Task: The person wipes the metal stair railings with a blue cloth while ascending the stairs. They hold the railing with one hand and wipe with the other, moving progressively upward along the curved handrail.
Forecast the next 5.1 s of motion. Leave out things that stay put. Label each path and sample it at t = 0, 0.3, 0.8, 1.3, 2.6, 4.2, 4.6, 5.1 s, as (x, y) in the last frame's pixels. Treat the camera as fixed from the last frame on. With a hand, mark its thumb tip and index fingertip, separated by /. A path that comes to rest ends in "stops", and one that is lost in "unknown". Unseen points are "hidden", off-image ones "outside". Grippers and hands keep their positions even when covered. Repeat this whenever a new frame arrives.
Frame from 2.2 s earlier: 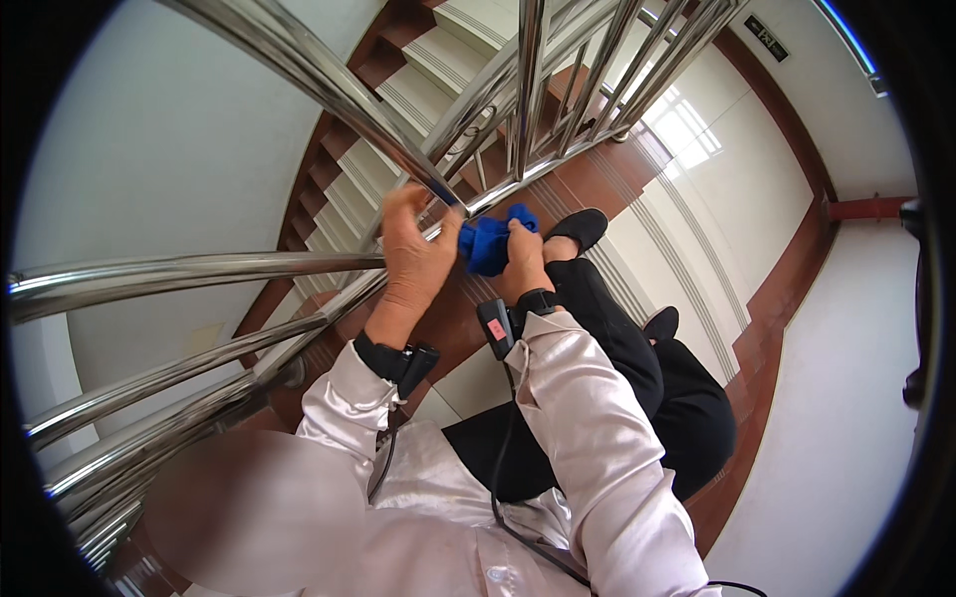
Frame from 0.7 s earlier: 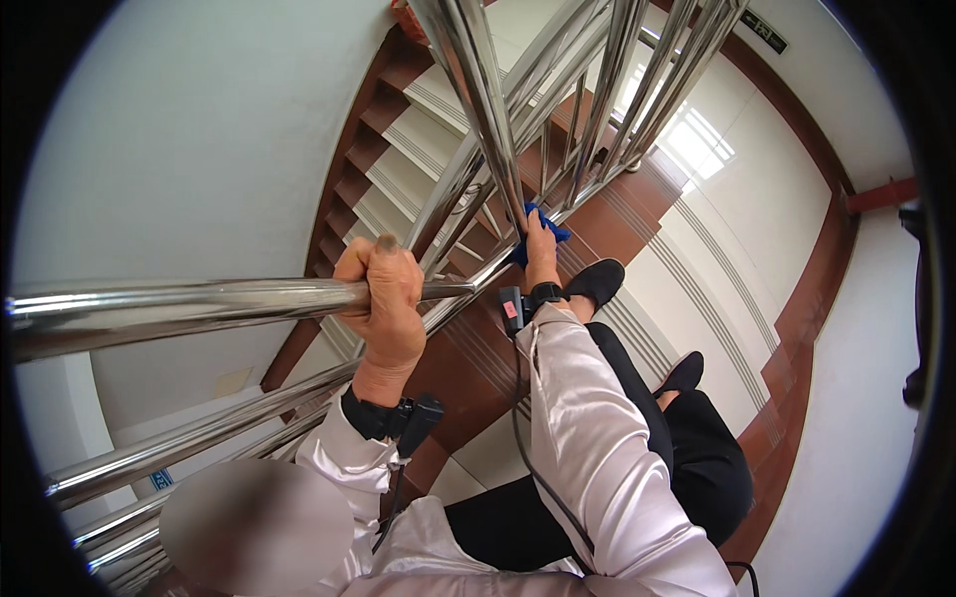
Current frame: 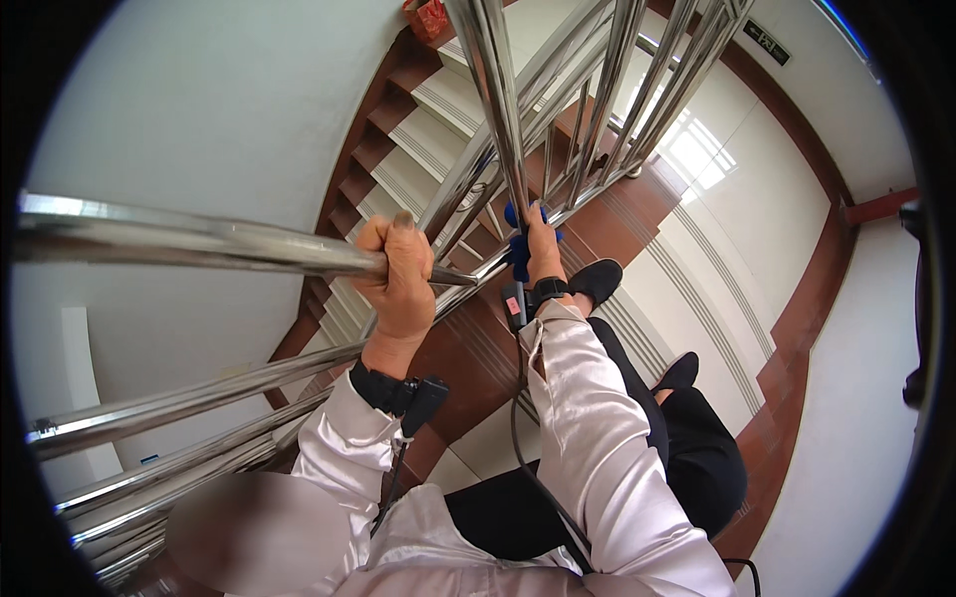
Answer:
blue cloth: (524, 236) (509, 213) (486, 136) outside outside hidden hidden hidden
left hand: (401, 215)/(396, 259) (411, 206)/(406, 252) (433, 206)/(433, 242) (445, 200)/(448, 223) (274, 115)/(282, 123) (299, 118)/(294, 129) (145, 466)/(89, 462) (93, 344)/(116, 336)
right hand: (533, 198)/(519, 213) (544, 167)/(517, 176) (502, 152)/(513, 93) outside unknown

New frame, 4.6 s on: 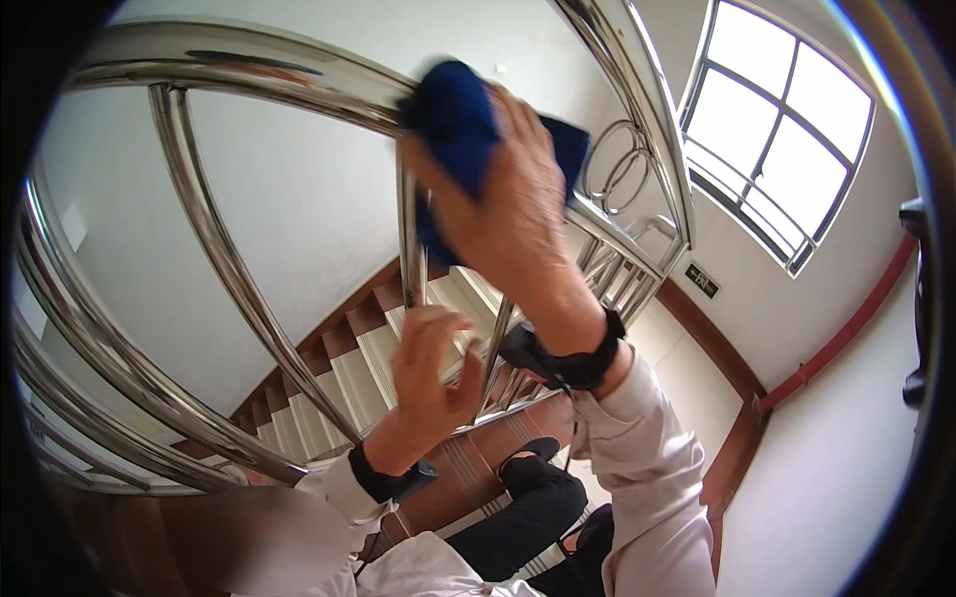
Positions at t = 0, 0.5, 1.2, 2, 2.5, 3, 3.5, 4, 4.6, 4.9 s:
blue cloth: (471, 142) (502, 193) (500, 283) (482, 363) (535, 312) (406, 289) (435, 445) (619, 308) (621, 235) (584, 252)
left hand: (472, 341)/(468, 316) (430, 290)/(425, 299) (434, 291)/(428, 296) (438, 294)/(422, 289) (442, 301)/(425, 281) (426, 396)/(394, 355) (428, 326)/(387, 273) (554, 273)/(553, 230) (538, 229)/(521, 239) (538, 228)/(519, 238)
right hand: (391, 157)/(460, 91) (450, 171)/(504, 122) (491, 277)/(536, 243) (471, 347)/(484, 341) (504, 328)/(514, 310) (371, 273)/(404, 262) (409, 408)/(412, 387) (610, 339)/(621, 320) (589, 234)/(613, 219) (530, 261)/(594, 237)

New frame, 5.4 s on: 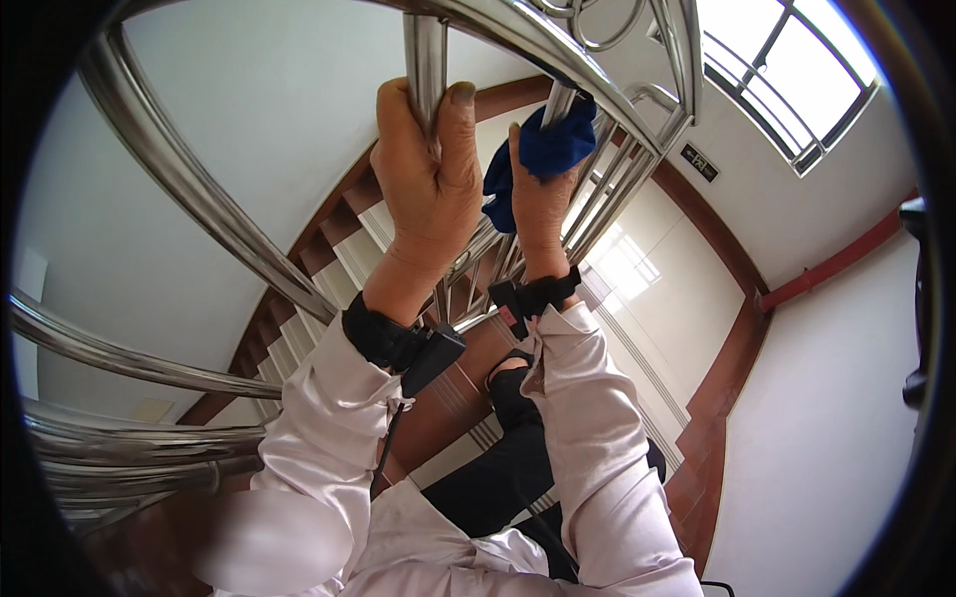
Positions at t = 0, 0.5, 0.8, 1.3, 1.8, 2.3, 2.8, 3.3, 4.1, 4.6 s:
blue cloth: (544, 152) (516, 220) (542, 153) (504, 234) (549, 194) (443, 268) (443, 271) (446, 325) (393, 352) (409, 347)
left hand: (470, 94)/(442, 110) (472, 93)/(438, 103) (474, 90)/(444, 100) (454, 108)/(427, 115) (462, 111)/(450, 123) (438, 327)/(440, 292) (384, 320)/(374, 314) (378, 299)/(364, 333) (369, 302)/(358, 336) (369, 299)/(358, 332)
right hand: (508, 132)/(556, 122) (500, 203)/(517, 195) (521, 128)/(542, 130) (502, 224)/(508, 205) (520, 177)/(521, 181) (422, 266)/(427, 252) (425, 266)/(442, 252) (421, 338)/(442, 322) (380, 363)/(372, 350) (406, 360)/(400, 345)

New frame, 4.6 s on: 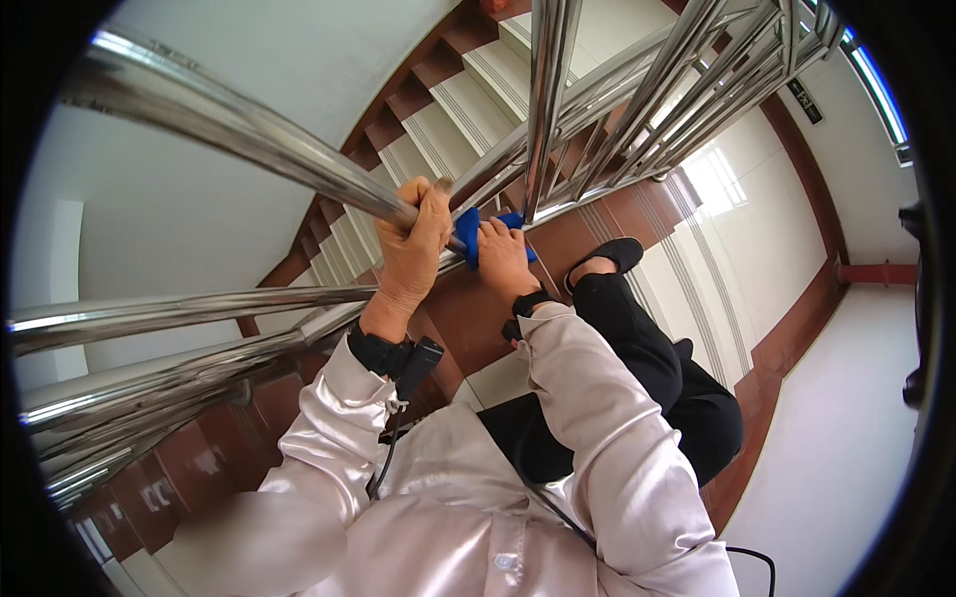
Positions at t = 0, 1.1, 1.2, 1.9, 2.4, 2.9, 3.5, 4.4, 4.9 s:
blue cloth: (485, 233) (439, 221) (452, 233) (562, 227) (541, 212) (545, 207) (553, 227) (597, 159) (665, 87)
left hand: (443, 181)/(427, 222) (468, 252)/(417, 187) (479, 261)/(414, 191) (519, 255)/(505, 213) (575, 113)/(563, 143) (561, 117)/(542, 144) (550, 123)/(529, 149) (550, 128)/(539, 153) (552, 128)/(544, 154)
right hand: (481, 248)/(476, 230) (435, 247)/(429, 220) (439, 255)/(440, 226) (554, 232)/(556, 227) (533, 224)/(529, 210) (534, 220)/(535, 203) (569, 207)/(559, 211) (618, 125)/(595, 135) (717, 52)/(680, 50)

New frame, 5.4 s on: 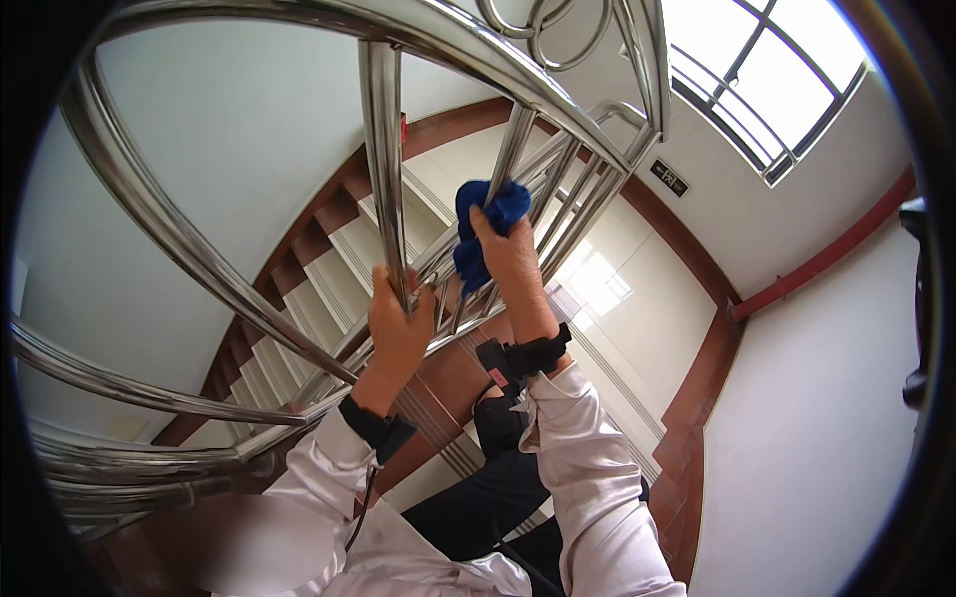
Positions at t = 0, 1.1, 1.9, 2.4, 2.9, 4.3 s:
blue cloth: (488, 221) (591, 166) (607, 163) (601, 152) (610, 158) (606, 146)
left hand: (425, 288)/(405, 269) (515, 94)/(496, 128) (518, 97)/(492, 133) (499, 101)/(485, 128) (491, 91)/(470, 94) (517, 108)/(504, 124)
right hand: (471, 208)/(483, 204) (597, 91)/(576, 108) (599, 98)/(584, 114) (599, 100)/(585, 112) (602, 94)/(587, 104) (611, 120)/(611, 125)

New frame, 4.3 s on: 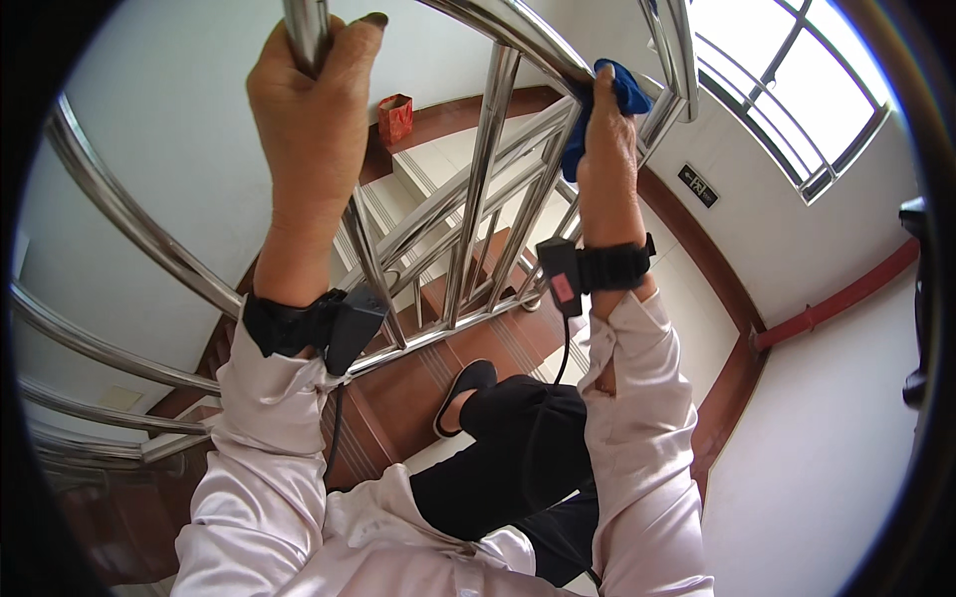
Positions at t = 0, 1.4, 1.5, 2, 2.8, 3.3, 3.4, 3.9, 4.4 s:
blue cloth: (603, 112) (389, 92) (365, 108) (352, 178) (406, 332) (429, 329) (424, 334) (410, 362) (389, 374)
left hand: (370, 24)/(351, 53) (418, 273)/(398, 235) (418, 288)/(398, 249) (326, 288)/(291, 246) (386, 316)/(382, 272) (383, 322)/(382, 273) (385, 324)/(388, 278) (394, 329)/(398, 286) (391, 337)/(395, 286)
right hand: (604, 70)/(616, 88) (309, 168)/(333, 130) (299, 188)/(321, 150) (298, 209)/(306, 167) (394, 346)/(397, 325) (425, 343)/(426, 328) (412, 356)/(418, 334) (402, 352)/(400, 345) (361, 368)/(357, 368)

